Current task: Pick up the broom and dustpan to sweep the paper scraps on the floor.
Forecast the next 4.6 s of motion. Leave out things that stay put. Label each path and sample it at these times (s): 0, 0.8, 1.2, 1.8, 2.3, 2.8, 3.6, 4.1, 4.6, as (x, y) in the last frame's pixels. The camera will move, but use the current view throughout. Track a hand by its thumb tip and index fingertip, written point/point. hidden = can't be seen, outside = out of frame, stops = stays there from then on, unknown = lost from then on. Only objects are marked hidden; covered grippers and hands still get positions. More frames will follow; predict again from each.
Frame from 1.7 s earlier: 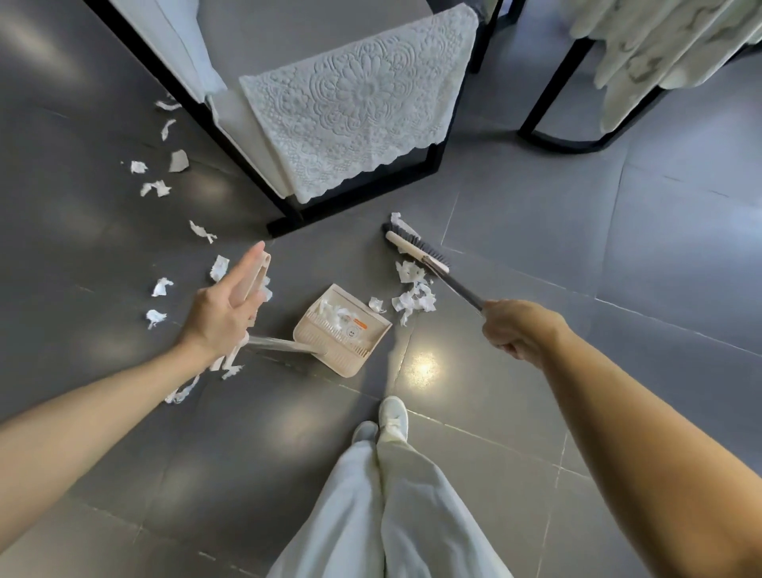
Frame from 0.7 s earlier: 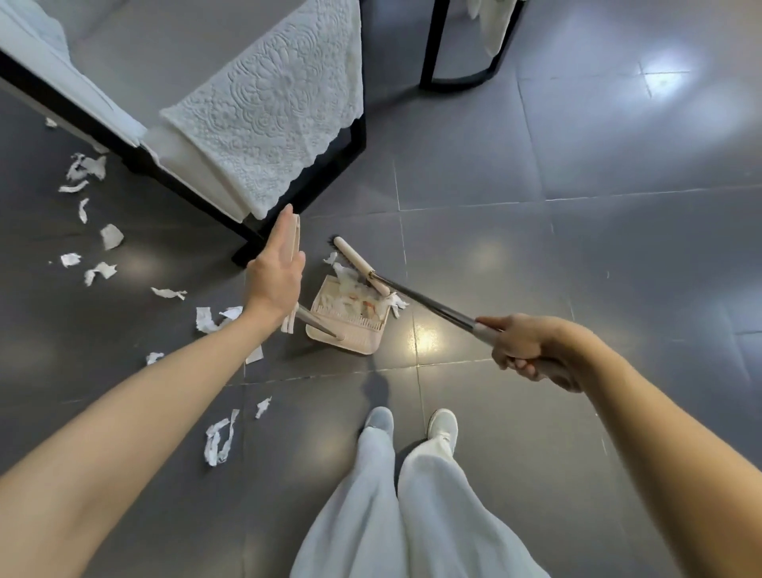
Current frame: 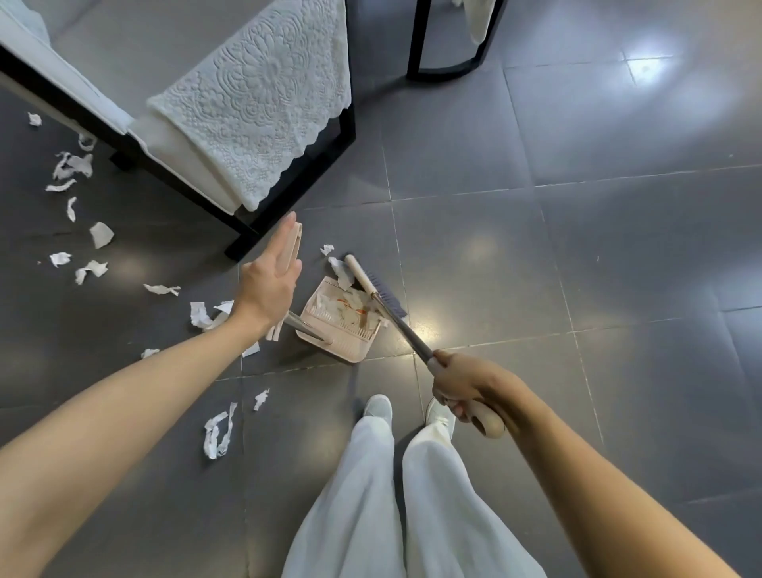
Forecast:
beige broom with metal shaft: (402, 327) (366, 242) (381, 286) (390, 299) (326, 404) (192, 411) (121, 457) outside outside
beige long-handled dustpan: (336, 323) (312, 324) (325, 310) (328, 377) (254, 500) outside outside outside outside
pile of white paper scraps: (355, 293) (330, 289) (333, 286) (327, 351) (263, 454) (169, 557) outside outside outside
left hand: (293, 263)/(290, 211) (237, 286)/(211, 240) (253, 270)/(228, 225) (257, 347)/(230, 303) (164, 479)/(122, 435) outside outside outside outside
right hand: (441, 378)/(429, 368) (432, 284)/(406, 265) (460, 305)/(428, 305) (472, 340)/(438, 314) (416, 430)/(381, 410) (276, 421)/(269, 415) (210, 463)/(203, 453) outside outside

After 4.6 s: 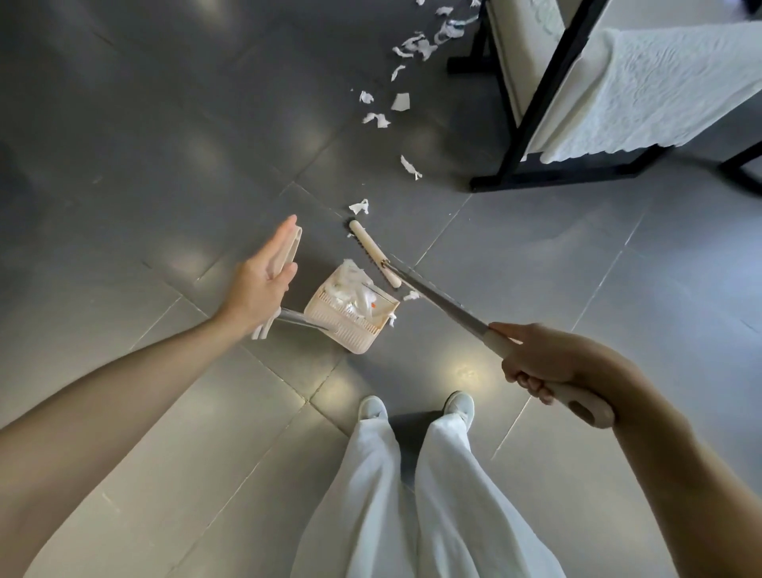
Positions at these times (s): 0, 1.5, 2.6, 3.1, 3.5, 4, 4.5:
beige broom with metal shaft: (438, 299) (397, 147) (272, 169) (272, 165) (267, 194) (189, 207) (309, 78)
beige long-handled dustpan: (346, 312) (316, 228) (225, 161) (211, 183) (180, 199) (160, 196) (255, 77)
pile of white paper scraps: (354, 294) (320, 227) (249, 173) (245, 199) (218, 213) (196, 208) (282, 96)
left hand: (290, 261)/(295, 211) (231, 174)/(226, 121) (194, 110)/(195, 64) (167, 127)/(179, 84) (157, 138)/(164, 91) (161, 130)/(178, 91) (238, 9)/outside
right hand: (512, 371)/(482, 349) (447, 198)/(434, 198) (308, 207)/(296, 197) (298, 217)/(298, 212) (279, 257)/(276, 254) (188, 266)/(188, 250) (304, 138)/(304, 136)

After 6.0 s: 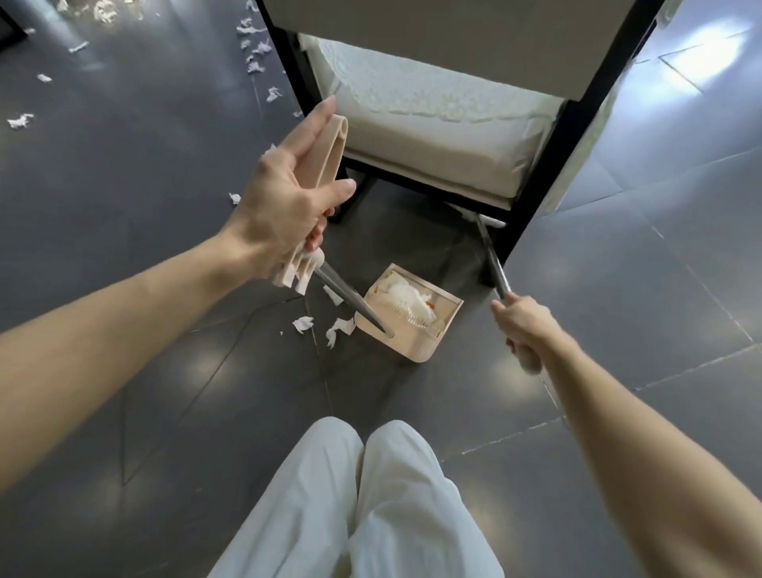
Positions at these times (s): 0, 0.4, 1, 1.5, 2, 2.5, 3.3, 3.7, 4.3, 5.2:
beige broom with metal shaft: (494, 262) (482, 268) (388, 278) (281, 233) (156, 295) (37, 195) (9, 175) outside outside outside
beige long-handled dustpan: (401, 315) (378, 302) (250, 413) (64, 398) (41, 321) outside outside outside outside outside
pile of white paper scraps: (407, 300) (387, 281) (258, 387) (71, 374) (49, 298) outside (7, 210) outside outside outside
left hand: (350, 186)/(332, 96) (334, 202)/(313, 79) (157, 330)/(99, 209) outside (4, 249)/outside outside outside outside outside outside
right hand: (497, 300)/(499, 307) (548, 331)/(525, 298) (428, 318)/(418, 312) (348, 273)/(346, 250) (187, 341)/(197, 353) (111, 230)/(73, 200) (69, 186)/(59, 196) outside outside outside

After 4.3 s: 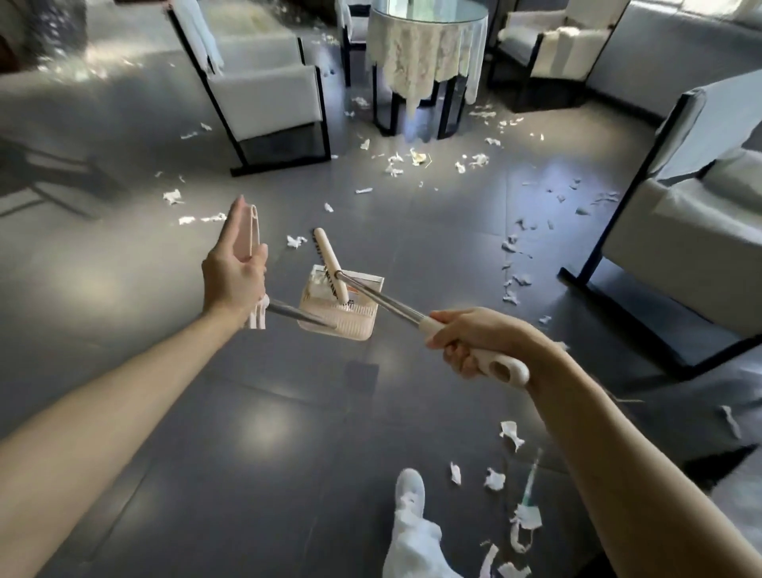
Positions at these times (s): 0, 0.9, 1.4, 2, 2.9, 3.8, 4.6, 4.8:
beige broom with metal shaft: (383, 299) (156, 73) (88, 16) outside outside outside outside outside
beige long-handled dustpan: (337, 305) (136, 86) (76, 32) outside outside outside outside outside
pile of white paper scraps: (333, 290) (126, 66) (66, 16) outside outside outside outside outside
left hand: (256, 248)/(237, 192) (81, 46)/(60, 18) outside outside outside outside outside outside
right hand: (428, 345)/(415, 323) (183, 87)/(177, 87) (109, 28)/(106, 30) outside outside outside outside outside

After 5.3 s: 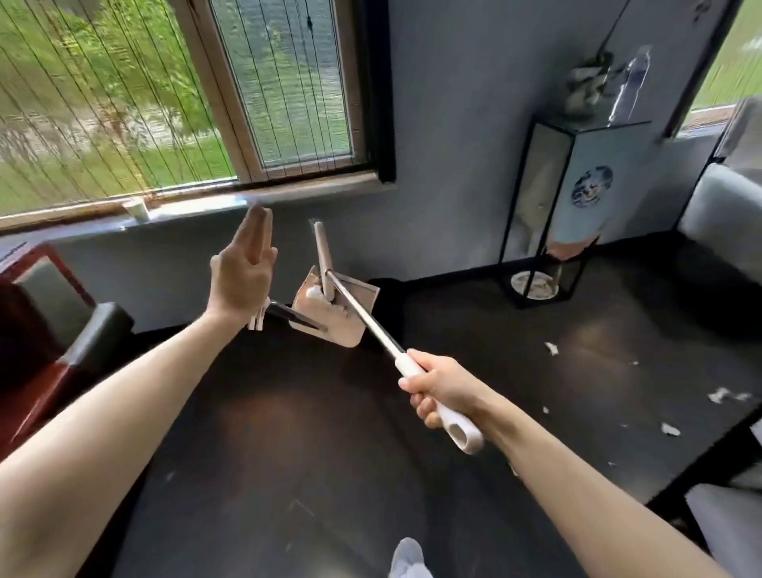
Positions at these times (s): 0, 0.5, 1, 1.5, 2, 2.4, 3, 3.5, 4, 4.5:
beige broom with metal shaft: (367, 319) (373, 222) (401, 189) (407, 193) (391, 202) (396, 215) (406, 221) (397, 218) (395, 221) (404, 224)
beige long-handled dustpan: (331, 310) (336, 230) (342, 205) (350, 211) (336, 198) (351, 209) (334, 228) (326, 200) (354, 223) (352, 202)
pile of white paper scraps: (324, 297) (339, 225) (354, 209) (360, 218) (345, 209) (357, 226) (366, 240) stops
left hand: (272, 255)/(254, 205) (329, 214)/(338, 185) (364, 232)/(378, 213) (367, 245)/(376, 222) (356, 241)/(371, 217) (361, 265)/(386, 248) (366, 274)/(365, 264) (343, 212)/(330, 208) (361, 263)/(349, 258) (355, 237)/(342, 237)
right hand: (399, 386)/(393, 371) (387, 274)/(393, 252) (402, 229)/(409, 219) (407, 227)/(419, 221) (391, 234)/(405, 230) (393, 246)/(406, 244) (402, 254)/(417, 250) (396, 249)/(398, 241) (394, 250)/(404, 241) (400, 250)/(407, 247)

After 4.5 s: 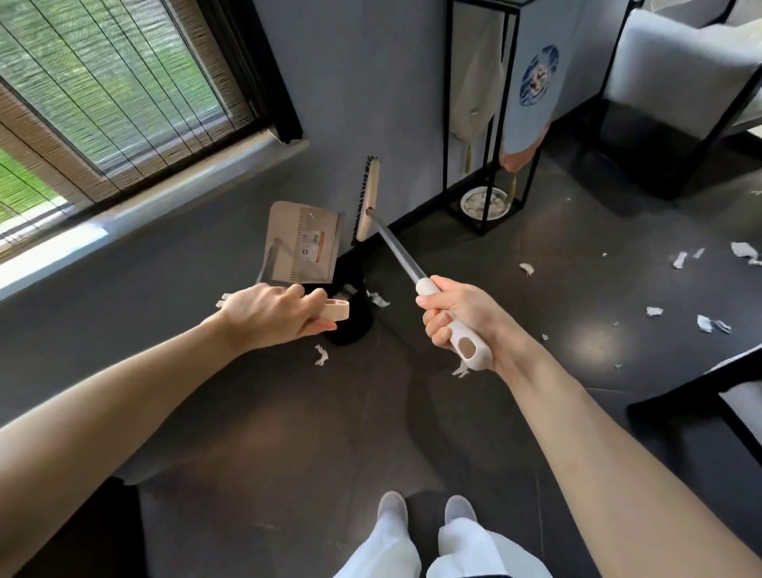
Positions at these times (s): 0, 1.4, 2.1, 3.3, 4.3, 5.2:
beige broom with metal shaft: (399, 250) outside hidden hidden hidden hidden
beige long-handled dustpan: (300, 244) outside hidden hidden hidden hidden
left hand: (337, 313)/(304, 302) outside/(452, 509) unknown
right hand: (414, 302)/(414, 282) outside unknown

